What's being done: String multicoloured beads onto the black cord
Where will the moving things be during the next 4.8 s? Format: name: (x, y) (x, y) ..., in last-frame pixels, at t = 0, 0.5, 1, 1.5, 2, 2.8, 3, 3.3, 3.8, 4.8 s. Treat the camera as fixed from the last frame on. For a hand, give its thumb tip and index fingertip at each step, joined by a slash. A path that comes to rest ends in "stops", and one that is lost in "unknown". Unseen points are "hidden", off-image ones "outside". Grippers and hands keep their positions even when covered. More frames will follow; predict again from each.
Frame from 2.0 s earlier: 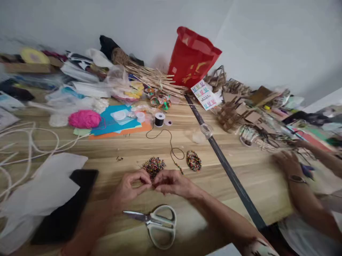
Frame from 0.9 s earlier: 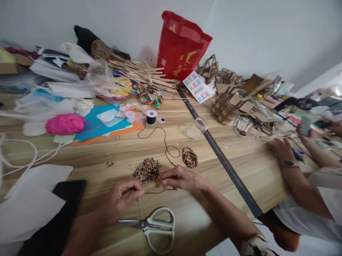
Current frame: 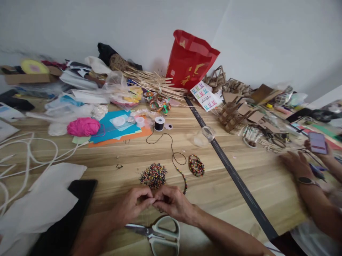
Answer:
left hand: (155, 199)/(150, 207) (153, 200)/(149, 206) (153, 202)/(150, 207) (152, 202)/(150, 207) (151, 202)/(149, 207) (139, 179)/(141, 179) (138, 180)/(142, 179) (140, 180)/(144, 180) (140, 180)/(145, 181) (144, 181)/(143, 184)
right hand: (154, 204)/(156, 206) (155, 202)/(155, 205) (155, 203)/(155, 206) (155, 204)/(156, 208) (156, 203)/(155, 207) (157, 201)/(156, 206) (156, 201)/(156, 206) (156, 201)/(156, 206) (155, 202)/(155, 206) (150, 231)/(146, 231)

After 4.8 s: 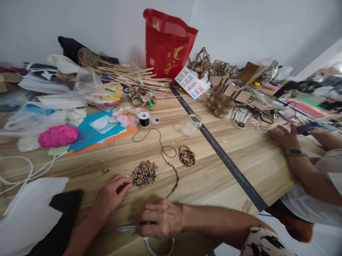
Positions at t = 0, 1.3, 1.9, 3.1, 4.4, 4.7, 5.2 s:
small bead: hidden hidden (137, 194) (141, 200) stops
left hand: (131, 183)/(132, 185) (131, 185)/(132, 187) (137, 196)/(137, 196) (139, 203)/(140, 203) stops
right hand: (142, 231)/(138, 231) (141, 227)/(139, 223) (146, 198)/(146, 202) (144, 200)/(146, 204) stops

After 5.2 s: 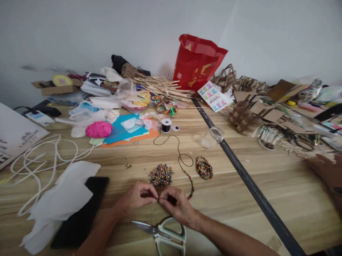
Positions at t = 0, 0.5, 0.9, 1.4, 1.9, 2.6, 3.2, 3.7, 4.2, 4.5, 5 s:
left hand: (156, 202)/(157, 201) (157, 203)/(157, 201) (157, 202)/(158, 202) (156, 201)/(156, 200) (157, 202)/(156, 199) (159, 202)/(156, 200) (159, 202)/(157, 200) (159, 203)/(157, 201) (158, 203)/(156, 202) (158, 202)/(156, 203) (156, 203)/(151, 205)
right hand: (161, 201)/(161, 204) (162, 200)/(161, 204) (162, 200)/(161, 203) (162, 201)/(161, 204) (162, 200)/(162, 205) (161, 200)/(161, 204) (158, 202)/(161, 203) (159, 204)/(161, 204) (158, 204)/(160, 204) (160, 205)/(162, 206) (159, 219)/(159, 209)

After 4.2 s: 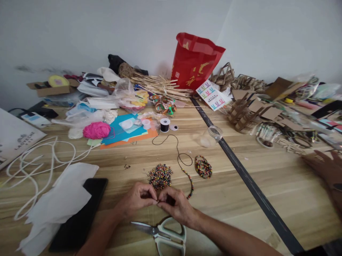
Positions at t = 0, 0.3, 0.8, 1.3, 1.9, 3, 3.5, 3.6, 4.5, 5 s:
left hand: (158, 204)/(155, 203) (157, 202)/(155, 204) (155, 203)/(151, 205) (154, 200)/(149, 204) (155, 201)/(151, 205) (158, 208)/(153, 210) (160, 201)/(152, 211) (156, 199)/(149, 207) (150, 202)/(141, 208) (149, 203)/(142, 208)
right hand: (158, 205)/(160, 204) (160, 206)/(161, 206) (158, 220)/(158, 209) (187, 186)/(171, 192) (160, 219)/(160, 209) (160, 209)/(160, 211) (159, 208)/(160, 205) (158, 212)/(160, 206) (185, 199)/(183, 199) (187, 202)/(185, 201)

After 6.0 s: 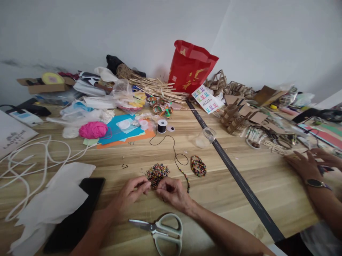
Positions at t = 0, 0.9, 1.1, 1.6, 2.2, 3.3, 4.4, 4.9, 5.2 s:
small bead: hidden hidden hidden hidden hidden (147, 170) (152, 185) (151, 191) (151, 191)
left hand: (151, 183)/(147, 193) (158, 189)/(152, 199) (158, 188)/(151, 198) (146, 169)/(142, 175) (143, 175)/(146, 175) (145, 171)/(149, 173) (151, 188)/(150, 187) (151, 192)/(150, 192) (150, 193)/(150, 192)
right hand: (156, 191)/(158, 194) (154, 194)/(158, 194) (155, 194)/(157, 192) (153, 201)/(156, 202) (154, 207)/(154, 209) (154, 206)/(154, 208) (157, 203)/(157, 206) (154, 197)/(157, 199) (153, 196)/(157, 198)

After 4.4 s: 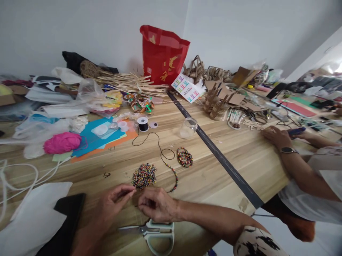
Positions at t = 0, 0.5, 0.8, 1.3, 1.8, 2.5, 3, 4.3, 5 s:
small bead: (135, 190) (136, 196) (136, 196) (137, 197) (137, 198) (138, 198) (137, 200) hidden hidden
left hand: (134, 193)/(134, 192) (135, 197)/(136, 196) (134, 198)/(135, 197) (134, 200)/(135, 199) (135, 201)/(136, 200) (136, 201)/(138, 200) (136, 202)/(135, 201) (136, 202)/(134, 206) (133, 201)/(132, 206)
right hand: (142, 207)/(142, 210) (137, 202)/(142, 202) (136, 201)/(142, 202) (137, 201)/(142, 201) (137, 201)/(142, 201) (137, 201)/(141, 202) (136, 203)/(140, 203) (140, 211)/(145, 203) (139, 202)/(139, 205)

